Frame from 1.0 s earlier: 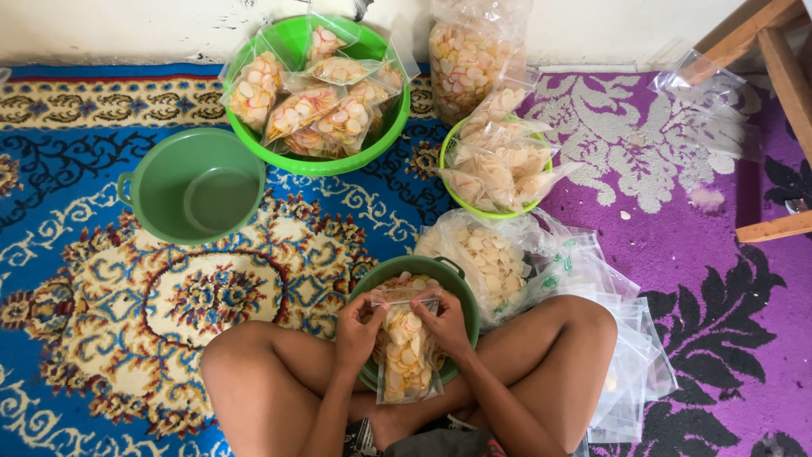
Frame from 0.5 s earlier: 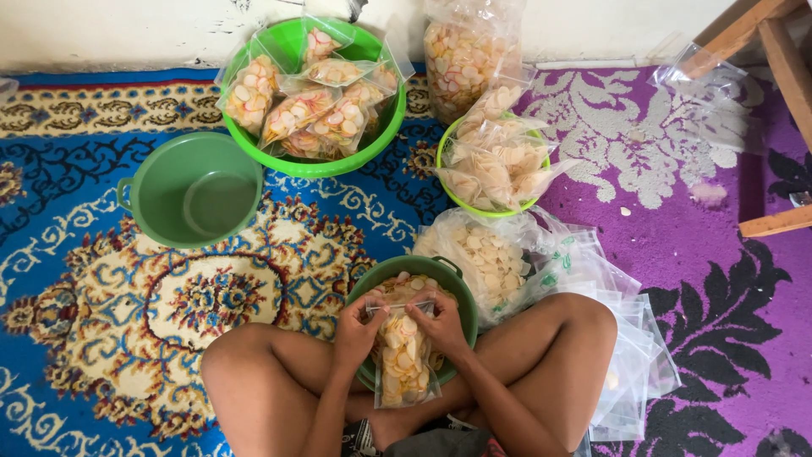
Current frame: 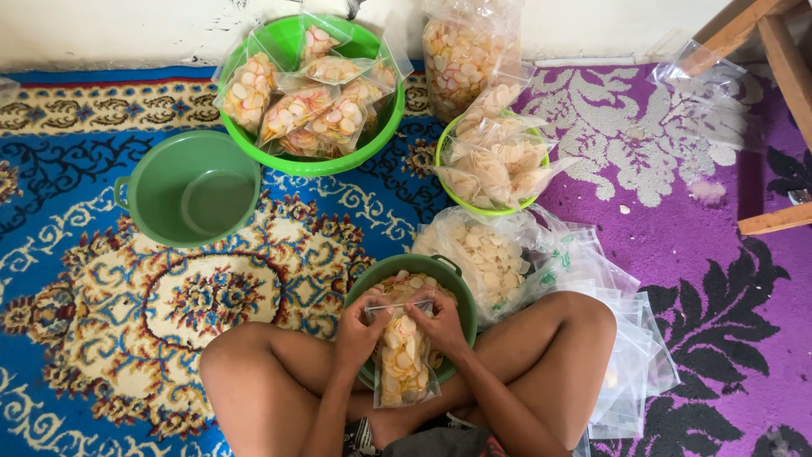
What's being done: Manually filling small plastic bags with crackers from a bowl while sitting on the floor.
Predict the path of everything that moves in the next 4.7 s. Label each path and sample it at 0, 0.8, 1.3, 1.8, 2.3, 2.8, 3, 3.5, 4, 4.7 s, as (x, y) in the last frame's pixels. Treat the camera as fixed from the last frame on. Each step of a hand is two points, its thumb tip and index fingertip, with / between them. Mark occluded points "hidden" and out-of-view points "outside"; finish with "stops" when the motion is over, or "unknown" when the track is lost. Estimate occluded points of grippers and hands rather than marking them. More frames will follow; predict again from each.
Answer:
left hand: (390, 312)/(388, 308) (390, 311)/(390, 310) (393, 313)/(395, 313) (393, 313)/(395, 314) (392, 312)/(395, 312) (393, 313)/(394, 313) (390, 312)/(392, 312) (392, 312)/(393, 312) (386, 316)/(389, 311) (359, 319)/(364, 313)

